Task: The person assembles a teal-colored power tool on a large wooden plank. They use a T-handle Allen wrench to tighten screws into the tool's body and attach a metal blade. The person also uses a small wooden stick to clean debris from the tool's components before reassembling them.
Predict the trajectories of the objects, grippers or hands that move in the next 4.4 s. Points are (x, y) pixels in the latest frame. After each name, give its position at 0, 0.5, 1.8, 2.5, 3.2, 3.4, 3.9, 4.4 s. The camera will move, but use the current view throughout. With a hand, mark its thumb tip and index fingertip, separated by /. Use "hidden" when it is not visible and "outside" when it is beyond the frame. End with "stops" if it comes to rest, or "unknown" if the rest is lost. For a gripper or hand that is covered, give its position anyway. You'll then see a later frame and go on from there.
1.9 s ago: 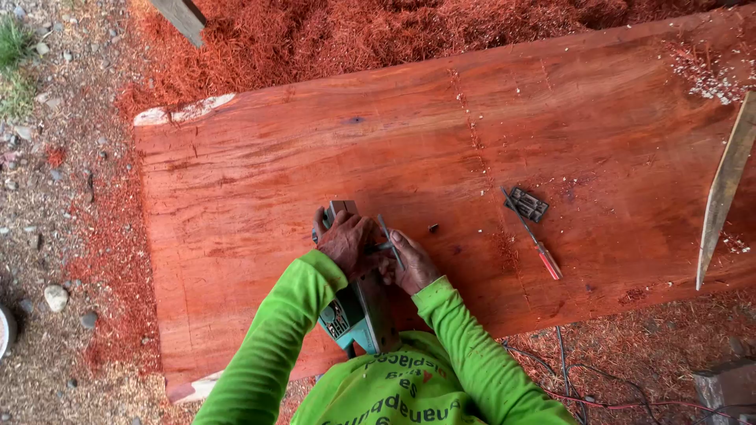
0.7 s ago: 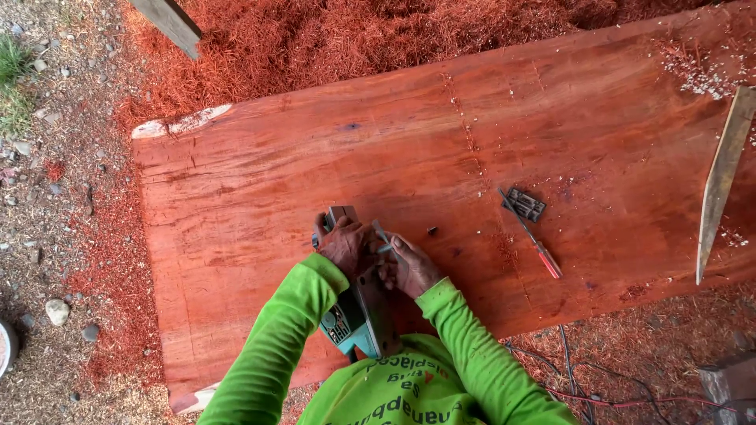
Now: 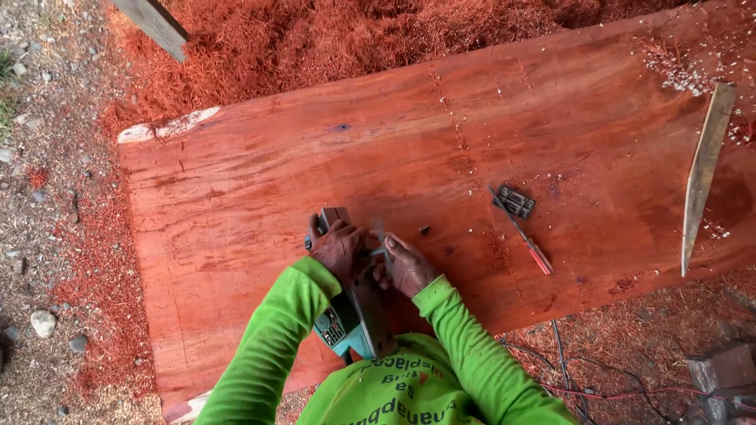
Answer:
teal electric planer: (352, 301) (350, 302) (363, 296) (347, 285) (348, 285) (348, 299) (349, 302) (346, 288)
T-handle wrench: (383, 248) (383, 251) (471, 227) (372, 250) (362, 248) (365, 238) stops
left hand: (377, 253)/(363, 244) (372, 244)/(361, 249) (424, 231)/(410, 226) (343, 269)/(309, 236) (337, 260)/(291, 225) (367, 209)/(313, 177) (356, 212)/(342, 180) (352, 205)/(332, 172)
right hand: (388, 238)/(374, 232) (393, 235)/(378, 231) (472, 227)/(474, 216) (370, 250)/(371, 242) (360, 253)/(358, 249) (347, 242)/(354, 242) (359, 236)/(366, 248) (345, 246)/(364, 230)

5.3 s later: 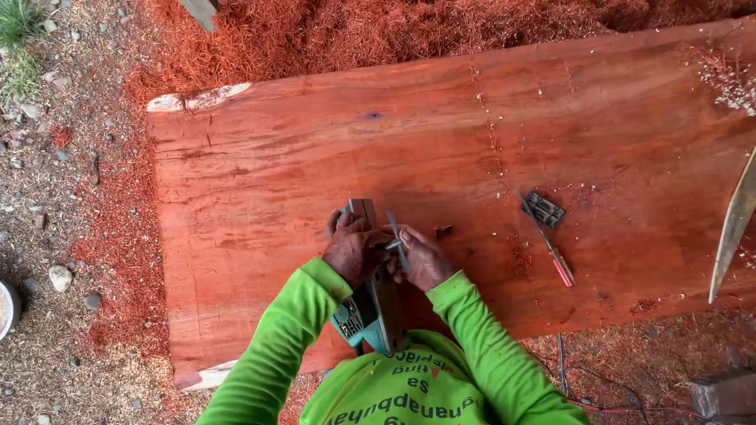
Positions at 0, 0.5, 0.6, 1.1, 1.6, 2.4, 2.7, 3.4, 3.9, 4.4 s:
T-handle wrench: (397, 242) (398, 244) (397, 245) (397, 238) (398, 238) (393, 241) (400, 239) (393, 237) (397, 233) (498, 222)
left hand: (389, 255)/(388, 240) (387, 239)/(387, 234) (385, 250)/(380, 243) (387, 248)/(385, 238) (393, 258)/(385, 237) (393, 261)/(386, 231) (387, 255)/(382, 239) (389, 254)/(379, 224) (378, 253)/(368, 245) (425, 215)/(421, 215)
right hand: (401, 230)/(389, 226) (399, 233)/(392, 221) (402, 228)/(387, 223) (403, 226)/(389, 222) (401, 229)/(385, 225) (402, 227)/(390, 220) (400, 225)/(389, 218) (399, 230)/(386, 223) (393, 237)/(391, 231) (493, 216)/(491, 218)

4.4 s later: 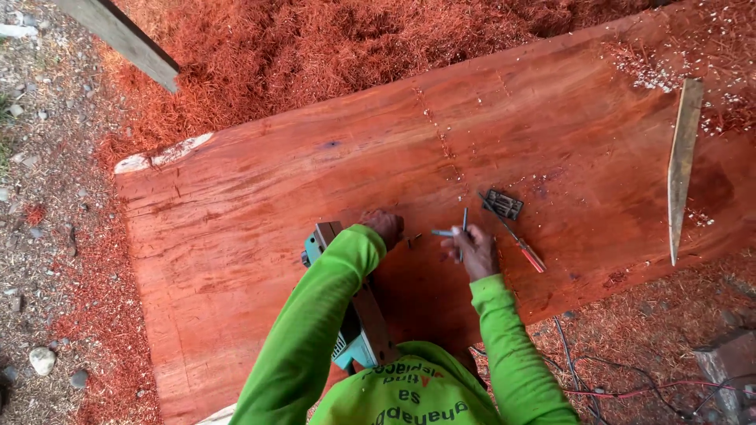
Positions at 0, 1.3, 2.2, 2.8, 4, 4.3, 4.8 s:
teal electric planer: (358, 312) (325, 286) (327, 306) (328, 308) (336, 308) (330, 305) (332, 296)
three-hole metal clamp plate: hidden hidden (339, 160) (331, 170) (410, 188) stops
left hand: (394, 235)/(391, 235) (380, 311)/(343, 291) (339, 351)/(318, 331) (325, 350)/(297, 335) (346, 333)/(294, 331) (352, 331)/(325, 314) (382, 319)/(339, 297)
right hand: (456, 227)/(456, 229) (353, 297)/(350, 274) (422, 177)/(411, 169) (330, 167)/(330, 154) (381, 242)/(374, 233) (359, 288)/(357, 286) (361, 282)/(360, 278)

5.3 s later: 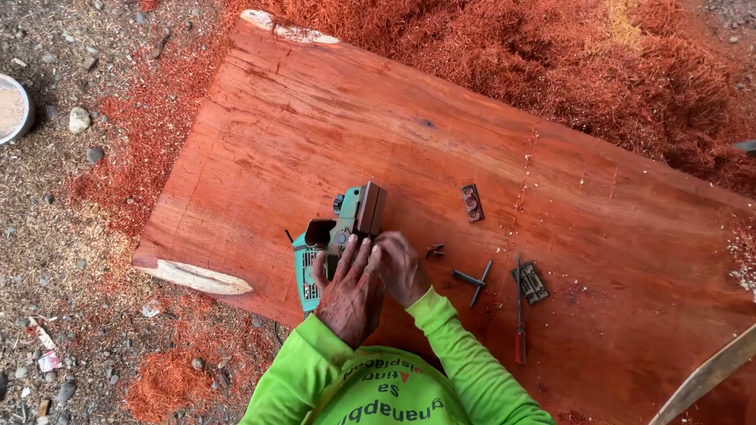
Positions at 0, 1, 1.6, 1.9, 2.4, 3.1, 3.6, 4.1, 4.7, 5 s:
teal electric planer: (338, 240) (351, 249) stops
red-handled screwdriver: (520, 313) (551, 284) (495, 275) (461, 260) (503, 304) (519, 337) stops
pointed wooden stick: (709, 375) (709, 375) (709, 375) (709, 375) (709, 375) (742, 355) (706, 420) (648, 370) (664, 395) (665, 392)
metal planer blade: hidden (433, 212) (428, 248) (422, 241) (461, 217) (469, 259) (464, 255) (452, 243) (457, 235) (457, 230)
left hand: (383, 282)/(378, 245) (432, 217)/(427, 216) (437, 252)/(433, 240) (432, 254)/(431, 242) (465, 217)/(457, 214) (466, 258)/(459, 251) (461, 254)/(462, 241) (456, 245)/(454, 238) (457, 249)/(459, 238) (459, 243)/(459, 233)
right hand: (379, 253)/(375, 246) (530, 305)/(533, 292) (504, 305)/(497, 284) (477, 293)/(465, 271) (522, 328)/(509, 313) (671, 419)/outside outside (574, 305)/(579, 286) (502, 259)/(486, 249) (496, 265)/(480, 254)

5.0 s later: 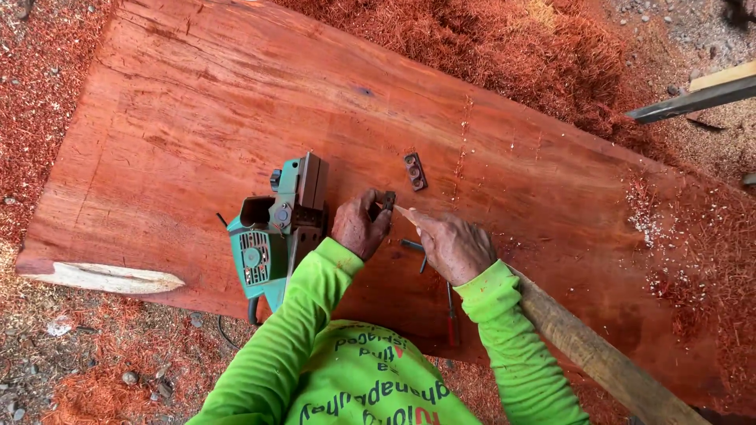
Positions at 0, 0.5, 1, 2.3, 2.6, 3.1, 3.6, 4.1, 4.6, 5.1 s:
pointed wooden stick: (567, 331) (573, 337) (573, 324) (599, 317) (420, 231) (421, 235) (409, 224) (414, 244) (404, 234) (399, 234)
metal planer blade: (385, 203) (392, 188) (390, 190) (381, 201) (380, 203) (384, 208) (389, 225) (382, 223) (381, 222) (382, 234)
left hand: (387, 216)/(387, 206) (392, 197)/(391, 186) (390, 200)/(390, 189) (386, 213)/(378, 207) (380, 199)/(370, 200) (386, 204)/(375, 206) (396, 224)/(386, 226) (383, 219)/(372, 218) (385, 225)/(376, 224) (392, 239)/(384, 233)
right hand: (422, 234)/(407, 225) (438, 224)/(416, 210) (432, 210)/(416, 200) (453, 202)/(434, 188) (425, 248)/(416, 224) (431, 256)/(421, 235) (417, 245)/(409, 222) (420, 264)/(413, 243) (414, 260)/(407, 237) (409, 254)/(402, 229)

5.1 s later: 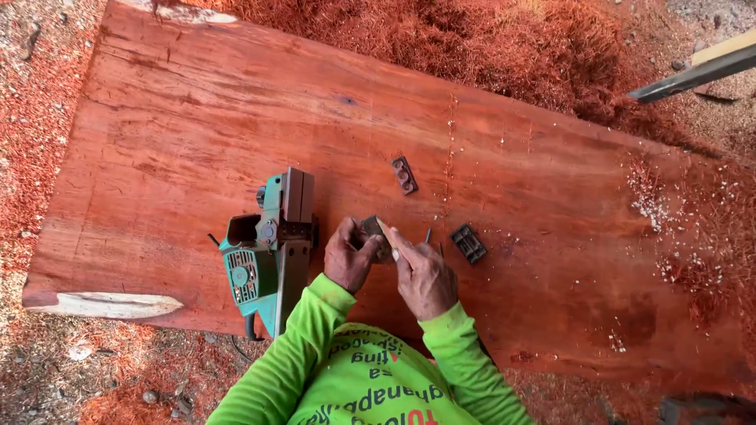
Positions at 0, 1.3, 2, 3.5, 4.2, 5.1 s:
pointed wooden stick: (389, 235) (396, 226) (396, 252) (401, 257) (398, 250) (400, 260)
left hand: (384, 241)/(376, 235) (381, 248)/(370, 245) (367, 232)/(358, 233) (369, 235)/(362, 228) (379, 247)/(373, 240) (373, 242)/(365, 238)
right hand: (400, 254)/(390, 230) (405, 253)/(395, 227) (403, 274)/(399, 253) (413, 277)/(403, 256) (406, 269)/(397, 246) (407, 280)/(402, 259)

